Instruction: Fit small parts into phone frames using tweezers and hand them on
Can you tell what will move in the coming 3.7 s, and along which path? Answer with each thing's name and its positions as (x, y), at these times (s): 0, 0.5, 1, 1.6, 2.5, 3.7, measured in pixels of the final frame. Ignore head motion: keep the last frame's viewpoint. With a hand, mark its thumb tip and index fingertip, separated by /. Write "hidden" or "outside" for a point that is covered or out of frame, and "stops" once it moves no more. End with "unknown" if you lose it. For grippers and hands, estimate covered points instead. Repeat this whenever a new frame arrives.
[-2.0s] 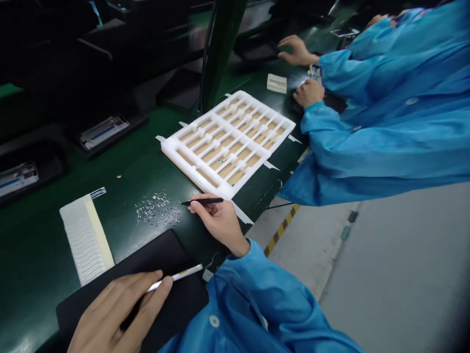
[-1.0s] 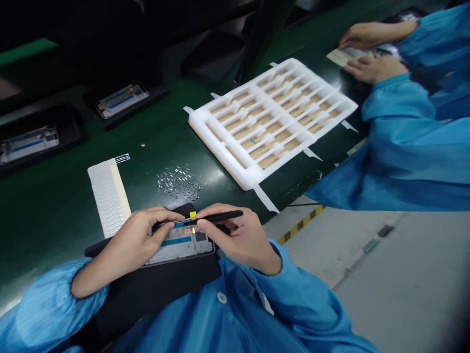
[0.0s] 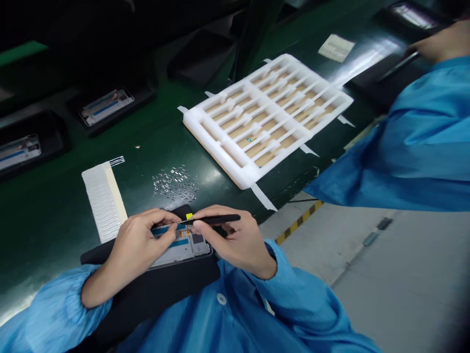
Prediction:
black tweezers: (211, 220) (214, 232) (211, 236) (224, 222) (231, 269) (195, 243)
phone frame with blue strips: (175, 244) (175, 244) (171, 254) (179, 249) (179, 249) (174, 246)
thin adhesive strip: hidden hidden hidden (114, 161) (180, 248) hidden
left hand: (176, 226)/(181, 224) (176, 223)/(182, 222) (169, 230)/(173, 224) (115, 165)/(116, 166) (171, 242)/(175, 245) (163, 244)/(175, 229)
right hand: (196, 223)/(192, 221) (196, 231)/(187, 226) (195, 235)/(186, 230) (210, 221)/(203, 219) (200, 252)/(193, 251) (194, 225)/(190, 221)

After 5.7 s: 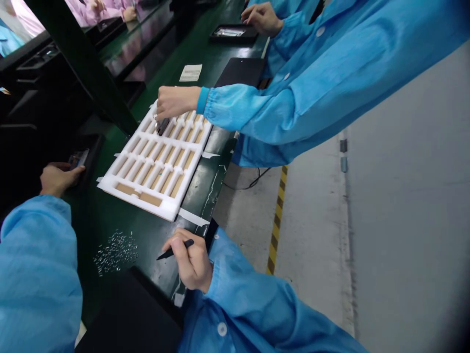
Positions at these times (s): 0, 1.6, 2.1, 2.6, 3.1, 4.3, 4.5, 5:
black tweezers: (175, 250) (167, 241) (151, 261) (149, 260) (133, 305) (138, 300) (137, 307) (140, 312)
phone frame with blue strips: (78, 161) (62, 195) stops
phone frame with blue strips: (163, 125) (112, 316) (125, 336) (122, 339) (129, 341) (128, 341) (127, 342) (116, 352)
left hand: (89, 163)/(75, 170) outside/(90, 330) outside/(109, 345) outside/(109, 345) (114, 323)/(130, 310) (123, 316)/(131, 310) (122, 316)/(132, 310) (111, 329)/(121, 308)
right hand: (176, 239)/(163, 255) (152, 246)/(155, 243) (141, 268)/(140, 265) (137, 267)/(138, 264) (124, 314)/(114, 322) (127, 312)/(122, 313) (127, 314)/(116, 319) (133, 317)/(116, 324)

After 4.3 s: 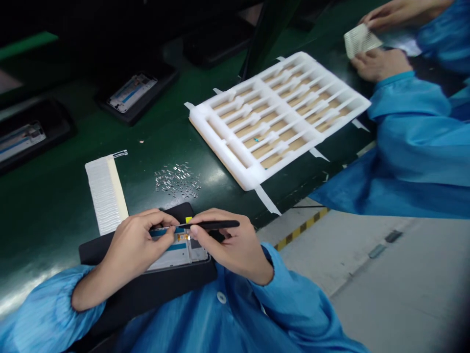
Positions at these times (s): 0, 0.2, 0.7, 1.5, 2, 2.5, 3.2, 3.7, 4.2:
black tweezers: (210, 226) (213, 230) (212, 236) (246, 225) (223, 286) (206, 283) (200, 246) (236, 226) (273, 207)
left hand: (174, 227)/(178, 228) (174, 227)/(179, 228) (168, 230)/(173, 221) (115, 158)/(115, 163) (165, 253)/(172, 244) (169, 259)/(176, 248) (158, 245)/(171, 233) (162, 243)/(175, 231) (162, 265)/(165, 236)
right hand: (194, 227)/(189, 226) (195, 229)/(188, 227) (195, 235)/(186, 230) (228, 224)/(223, 221) (208, 257)/(194, 248) (194, 254)/(182, 252) (198, 228)/(187, 225) (201, 242)/(186, 228) (288, 204)/(250, 200)

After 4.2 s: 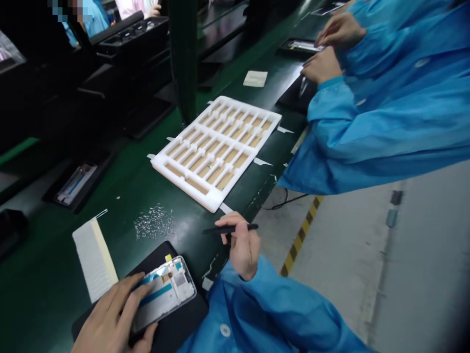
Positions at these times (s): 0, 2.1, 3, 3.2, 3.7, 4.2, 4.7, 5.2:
black tweezers: (231, 228) (226, 223) (232, 222) (227, 223) (200, 229) (194, 231) (201, 233) (180, 262)
phone frame with blue strips: (161, 293) hidden (122, 149) stops
phone frame with blue strips: hidden (265, 101) (248, 101) (248, 91) (157, 272) (152, 294) (145, 292) (154, 299)
right hand: (239, 223)/(214, 228) (230, 215)/(212, 221) (234, 216)/(213, 224) (232, 217)/(213, 220) (192, 231)/(189, 228) (183, 232)/(184, 229) (188, 234)/(189, 231) (167, 271)/(163, 270)

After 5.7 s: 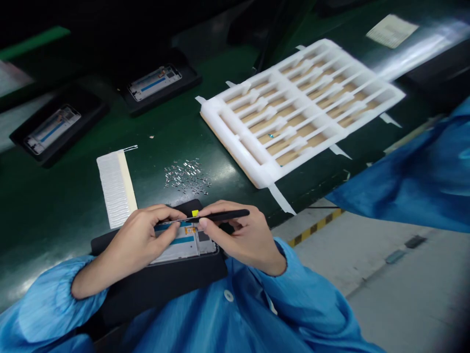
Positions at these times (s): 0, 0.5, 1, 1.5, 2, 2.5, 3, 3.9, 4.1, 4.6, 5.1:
black tweezers: (218, 216) (222, 219) (218, 232) (219, 232) (245, 217) (251, 219) (233, 252) (205, 234) (204, 234) (233, 230) (269, 224)
thin adhesive strip: hidden hidden hidden hidden (125, 144) (125, 145) (177, 228) hidden hidden hidden hidden
left hand: (181, 223)/(188, 220) (180, 221)/(186, 221) (180, 220)/(188, 215) (161, 204)/(163, 198) (128, 148)/(127, 150) (120, 144)/(118, 142) (170, 225)/(170, 228) (165, 241)/(174, 230) (167, 238)/(179, 226) (170, 237)/(182, 224) (165, 237)/(182, 224)
right hand: (202, 220)/(197, 218) (205, 220)/(198, 218) (203, 229)/(192, 223) (205, 228)/(196, 224) (230, 217)/(223, 214) (237, 216)/(228, 213) (201, 237)/(195, 235) (204, 218)/(197, 217) (202, 218)/(196, 216) (207, 233)/(195, 218) (247, 209)/(243, 211)

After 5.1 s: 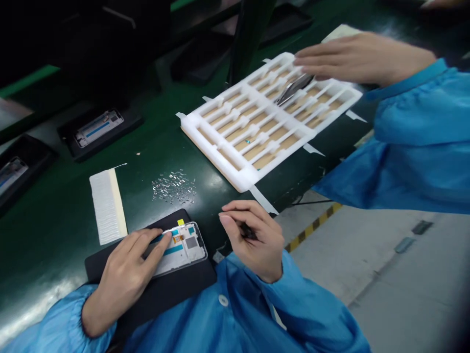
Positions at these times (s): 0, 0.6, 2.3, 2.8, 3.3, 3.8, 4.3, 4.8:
black tweezers: (245, 228) (249, 222) (210, 223) (211, 223) (221, 225) (234, 228) (228, 200) (218, 205)
phone frame with blue strips: (173, 251) (170, 251) (153, 81) (166, 77) (158, 88) stops
phone frame with blue strips: (295, 88) (295, 88) (295, 88) (295, 88) (317, 62) (344, 14) (162, 227) (174, 245)
left hand: (156, 249)/(170, 235) (166, 259)/(172, 237) (178, 74)/(162, 69) (184, 64)/(175, 62) (316, 62)/(318, 42) outside (134, 252)/(162, 227) (146, 260)/(171, 245)
right hand: (225, 216)/(221, 218) (231, 207)/(227, 213) (205, 211)/(212, 216) (204, 209)/(212, 214) (200, 215)/(208, 215) (228, 216)/(221, 216) (214, 198)/(213, 197) (203, 204)/(203, 200)

